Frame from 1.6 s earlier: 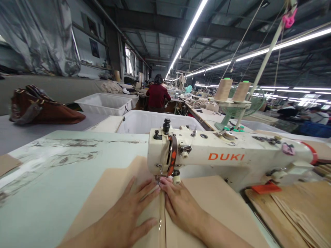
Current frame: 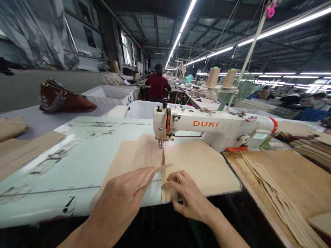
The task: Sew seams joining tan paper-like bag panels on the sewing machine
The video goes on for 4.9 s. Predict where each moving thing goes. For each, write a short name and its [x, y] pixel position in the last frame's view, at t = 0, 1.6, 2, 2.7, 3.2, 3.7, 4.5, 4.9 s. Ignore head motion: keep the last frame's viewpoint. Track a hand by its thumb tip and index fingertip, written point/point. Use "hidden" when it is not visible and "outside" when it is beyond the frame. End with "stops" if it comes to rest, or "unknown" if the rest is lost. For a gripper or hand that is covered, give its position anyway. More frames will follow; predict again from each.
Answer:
tan bag panel with zipper: [164, 165] [167, 169] [166, 168] [162, 162] [159, 155] [160, 151] [160, 151] [159, 147]
left hand: [151, 177]/[158, 174] [152, 209]/[165, 206] [158, 208]/[165, 206] unknown
right hand: [177, 201]/[163, 190] [178, 199]/[172, 209] [179, 204]/[171, 207] [170, 175]/[160, 166] [168, 164]/[159, 157] [168, 150]/[162, 148] [167, 153]/[166, 149] [168, 147]/[165, 143]

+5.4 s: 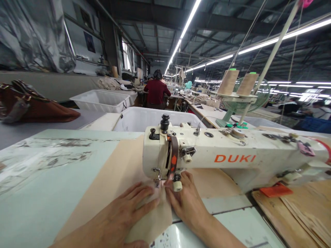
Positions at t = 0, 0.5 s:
left hand: outside/[160, 202] [143, 241]/[157, 196]
right hand: [170, 189]/[166, 189] [168, 192]/[165, 195]

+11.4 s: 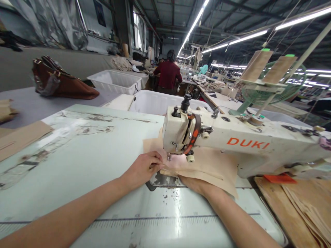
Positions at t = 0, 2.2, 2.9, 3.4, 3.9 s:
tan bag panel with zipper: [199, 167] [196, 160] [197, 159] [201, 158] [197, 156]
left hand: [164, 165]/[164, 171] [163, 190]/[172, 164] [164, 190]/[172, 165] [161, 185]/[171, 167] [160, 182]/[171, 163]

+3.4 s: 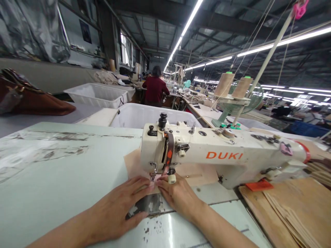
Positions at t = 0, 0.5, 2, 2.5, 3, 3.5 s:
tan bag panel with zipper: [185, 174] [182, 172] [194, 208] [190, 244] outside outside
left hand: [142, 214]/[154, 189] [141, 211]/[153, 184] outside unknown
right hand: [159, 187]/[153, 186] [160, 183]/[160, 190] [181, 246]/[184, 247] outside outside outside

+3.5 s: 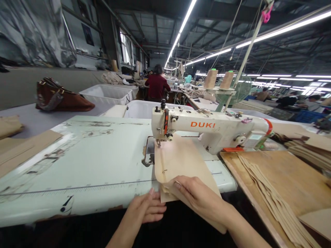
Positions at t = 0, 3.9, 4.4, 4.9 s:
tan bag panel with zipper: [181, 165] [175, 156] [175, 155] [174, 151]
left hand: [155, 188]/[162, 196] [156, 169]/[162, 152] [152, 165]/[161, 151] [151, 163]/[163, 158]

